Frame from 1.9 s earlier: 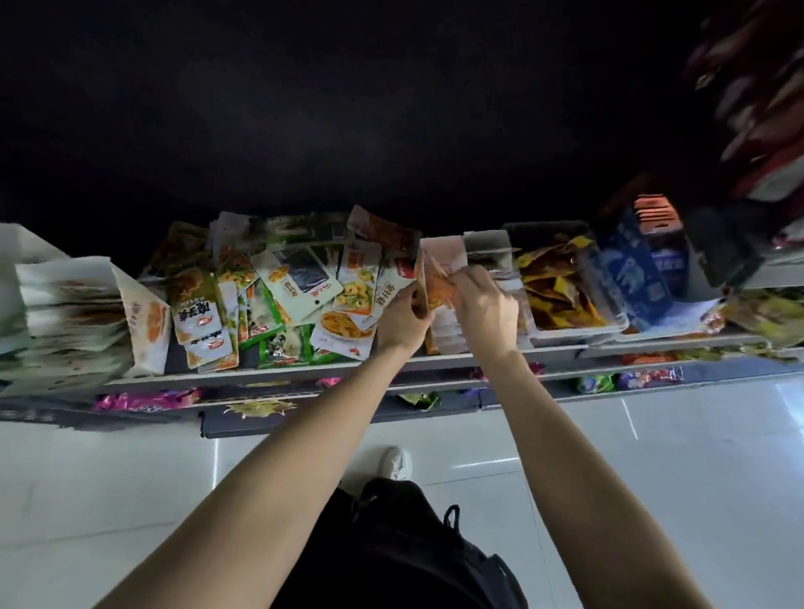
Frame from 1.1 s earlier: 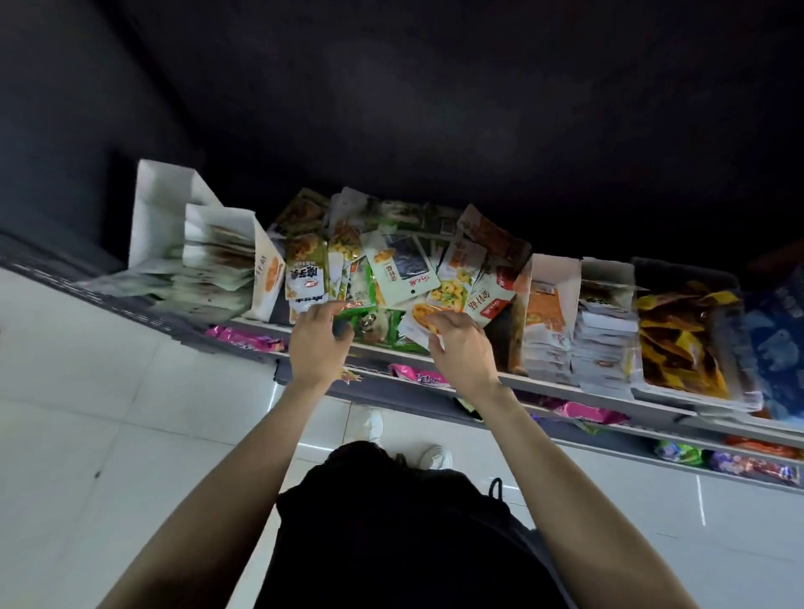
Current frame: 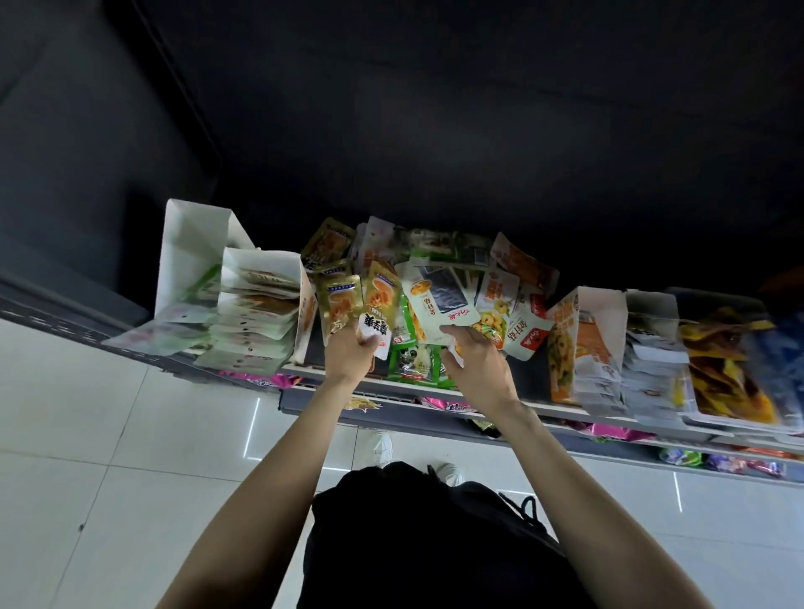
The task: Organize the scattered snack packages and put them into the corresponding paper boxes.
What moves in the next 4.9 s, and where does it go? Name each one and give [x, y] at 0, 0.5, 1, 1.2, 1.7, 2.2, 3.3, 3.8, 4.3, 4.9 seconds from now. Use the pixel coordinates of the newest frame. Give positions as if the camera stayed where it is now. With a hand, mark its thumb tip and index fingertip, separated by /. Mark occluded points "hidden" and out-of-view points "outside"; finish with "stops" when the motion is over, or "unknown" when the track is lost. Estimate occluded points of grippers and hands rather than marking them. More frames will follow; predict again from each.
gold and white konjac packet: [378, 308] [647, 332] [741, 350] [684, 317] [681, 313] [699, 319] hidden hidden hidden hidden
gold and white konjac packet: [339, 304] [339, 304] [339, 304] [339, 304] [339, 304] [339, 304] [401, 330] [644, 364] [687, 330] [694, 329]
left hand: [379, 335]/[364, 322] [560, 358]/[559, 344] [645, 321]/[645, 295] [658, 323]/[671, 305] [640, 315]/[662, 308] [551, 337]/[543, 335] [398, 346]/[394, 306] [608, 345]/[616, 334] [575, 344]/[570, 302] [575, 335]/[568, 302]
right hand: [444, 348]/[442, 325] [646, 374]/[653, 383] [782, 362]/[756, 354] [703, 349]/[690, 329] [695, 358]/[676, 350] [616, 370]/[603, 349] [421, 334]/[419, 324] [705, 399]/[703, 384] [726, 356]/[704, 331] [705, 353]/[682, 331]

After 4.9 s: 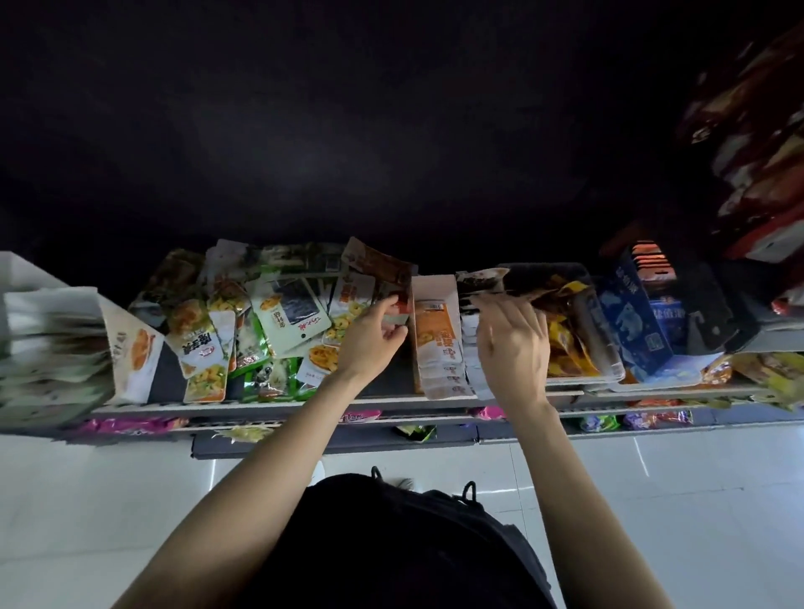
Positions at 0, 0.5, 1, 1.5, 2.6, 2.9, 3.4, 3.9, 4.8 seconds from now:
gold and white konjac packet: [195, 337] [198, 337] [243, 337] [252, 341] [508, 297] [483, 297] [472, 291] hidden hidden
enoki mushroom pouch with red label: [323, 360] [323, 360] [323, 360] [323, 360] [323, 360] [323, 360] [323, 360] [323, 360] [281, 369]
left hand: [405, 325]/[397, 294] [224, 383]/[193, 359] [226, 384]/[238, 364] [211, 349]/[215, 307] [417, 333]/[407, 300] [417, 333]/[409, 299] [417, 331]/[407, 297] [316, 350]/[301, 343] [224, 402]/[233, 383]
right hand: [495, 320]/[478, 303] [307, 386]/[304, 360] [243, 368]/[258, 350] [251, 340]/[251, 336] [550, 308]/[525, 292] [520, 317]/[494, 297] [505, 319]/[486, 310] [380, 362]/[367, 345] [305, 368]/[329, 341]

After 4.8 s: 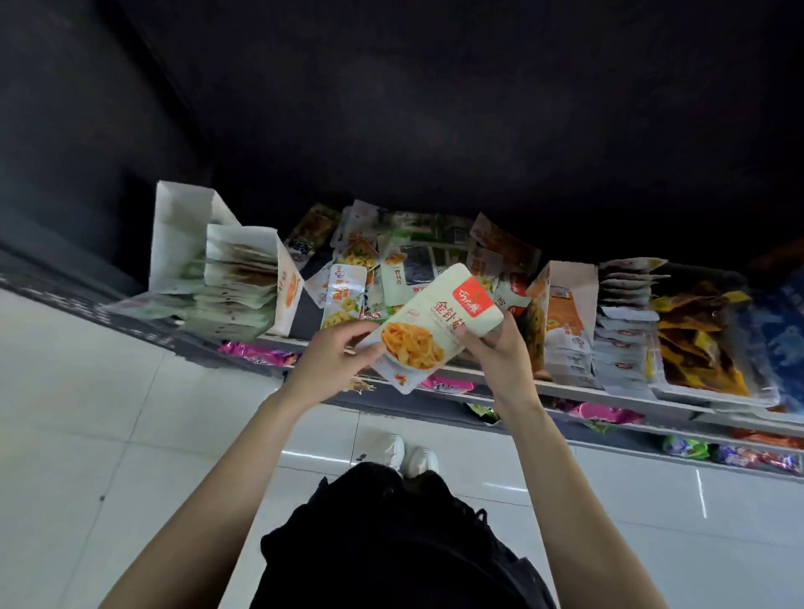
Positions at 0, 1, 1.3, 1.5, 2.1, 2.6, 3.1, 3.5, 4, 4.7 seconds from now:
enoki mushroom pouch with red label: [431, 326] [230, 246] [248, 267] [243, 261] [243, 250] hidden hidden hidden hidden hidden
orange and white snack packet: [344, 296] [344, 296] [344, 296] [344, 296] [339, 293] [384, 305] [578, 353] [558, 305] stops
orange and white snack packet: [343, 264] [343, 264] [343, 264] [343, 264] [343, 264] [343, 264] [343, 264] [343, 264] [343, 264] [360, 282]
left hand: [386, 346]/[393, 331] [216, 285]/[221, 273] [214, 282]/[220, 273] [211, 276]/[216, 269] [348, 320]/[332, 297] [354, 323]/[352, 302] [511, 310]/[505, 276] [551, 331]/[540, 298] [434, 304]/[426, 290] [363, 314]/[350, 299]
right hand: [454, 329]/[474, 308] [256, 241]/[240, 236] [266, 271]/[239, 255] [249, 265]/[244, 249] [380, 342]/[387, 307] [385, 311]/[417, 269] [613, 366]/[615, 357] [588, 339]/[577, 312] [564, 331]/[552, 323] [420, 334]/[417, 299]

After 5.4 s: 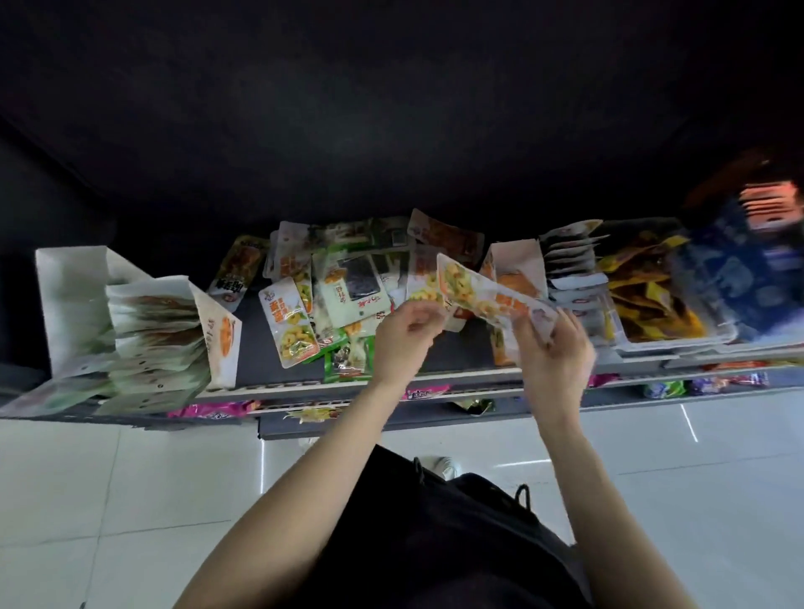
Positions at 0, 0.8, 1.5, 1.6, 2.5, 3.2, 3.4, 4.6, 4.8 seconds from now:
orange and white snack packet: [490, 299] [520, 285] [525, 280] [525, 280] hidden hidden hidden hidden hidden
orange and white snack packet: [289, 323] [289, 323] [294, 314] [292, 314] [524, 288] [522, 262] [515, 263] [525, 263] [525, 263]
enoki mushroom pouch with red label: [354, 288] [354, 288] [354, 288] [354, 288] [354, 288] [354, 288] [354, 288] [404, 328] [410, 331]
left hand: [444, 313]/[446, 311] [502, 293]/[492, 260] [311, 334]/[270, 329] [318, 336]/[271, 328] [457, 281]/[459, 253] [498, 281]/[492, 265] [498, 282]/[492, 263] [389, 290]/[389, 275] [349, 290]/[343, 272]
right hand: [517, 313]/[516, 314] [553, 286]/[530, 279] [411, 336]/[393, 305] [391, 339]/[371, 303] [566, 303]/[566, 290] [527, 269]/[505, 250] [523, 265]/[503, 258] [428, 317]/[434, 293] [440, 330]/[440, 308]

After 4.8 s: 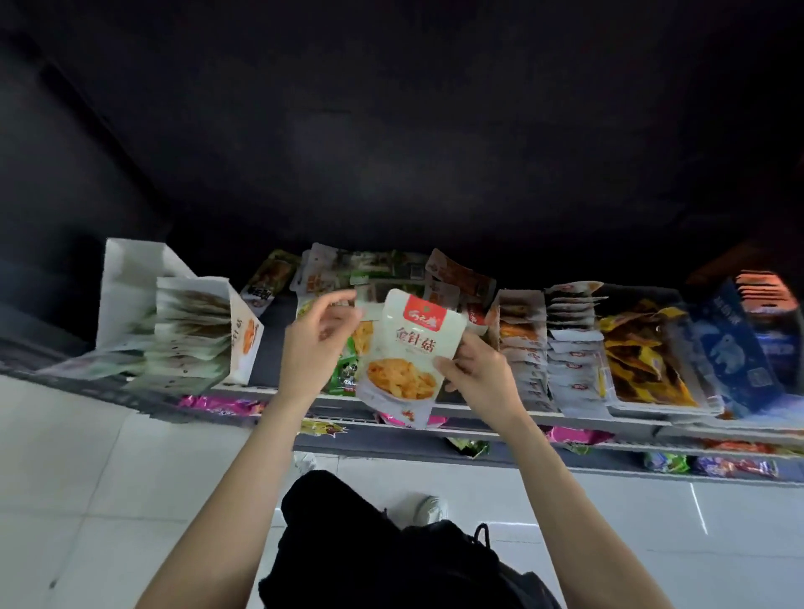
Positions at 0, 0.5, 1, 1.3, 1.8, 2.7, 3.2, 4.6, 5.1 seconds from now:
enoki mushroom pouch with red label: [410, 357] [268, 272] [182, 301] [194, 307] [187, 295] [187, 295] [187, 295] hidden hidden
enoki mushroom pouch with red label: hidden hidden [306, 335] [306, 335] [306, 335] [328, 343] [245, 324] [189, 312] [194, 294]
left hand: [360, 311]/[358, 295] [175, 337]/[161, 288] [179, 336]/[182, 327] [178, 330]/[178, 322] [304, 348]/[308, 329] [336, 348]/[336, 312] [227, 333]/[232, 319] [158, 332]/[161, 323] [301, 363]/[294, 340]
right hand: [436, 358]/[439, 338] [296, 291]/[296, 277] [203, 296]/[201, 287] [233, 320]/[211, 312] [356, 360]/[369, 324] [347, 344]/[346, 334] [289, 327]/[296, 311] [204, 304]/[194, 280] [348, 359]/[359, 326]

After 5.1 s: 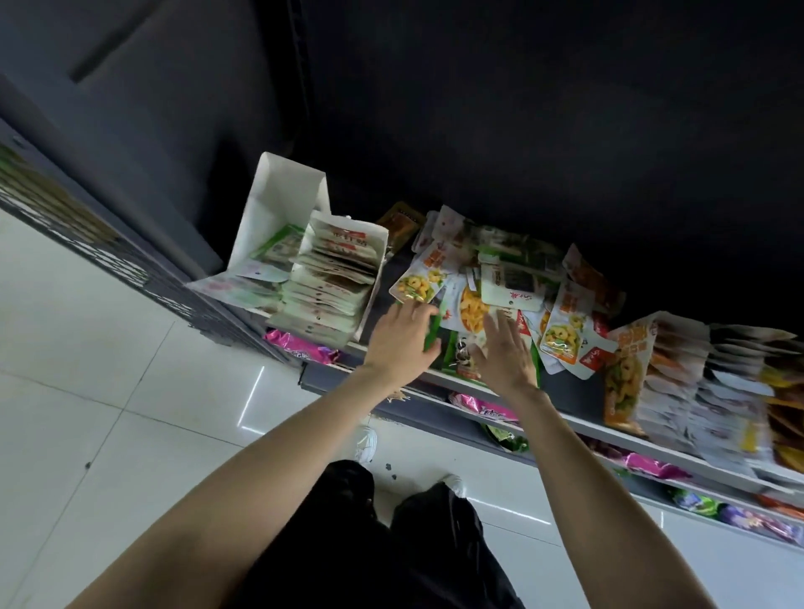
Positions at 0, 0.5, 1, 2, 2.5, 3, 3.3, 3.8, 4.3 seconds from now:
enoki mushroom pouch with red label: [479, 313] [504, 344] [536, 368] [341, 238] [342, 255] [344, 238] [344, 238] [344, 238] hidden
green panda snack packet: [433, 329] [433, 329] [433, 329] [433, 329] [433, 329] [433, 329] [423, 323] [444, 327] [382, 257]
left hand: [439, 337]/[433, 311] [476, 354]/[468, 306] [501, 344]/[506, 333] [321, 279]/[327, 269] [322, 265]/[326, 261] [434, 326]/[422, 304] [432, 350]/[404, 306] [448, 328]/[424, 274] [330, 251]/[333, 212]
right hand: [471, 341]/[486, 309] [501, 358]/[495, 353] [531, 376]/[572, 343] [382, 226]/[358, 210] [372, 244]/[343, 232] [471, 335]/[463, 320] [474, 357]/[470, 332] [493, 325]/[496, 315] [441, 262]/[449, 249]

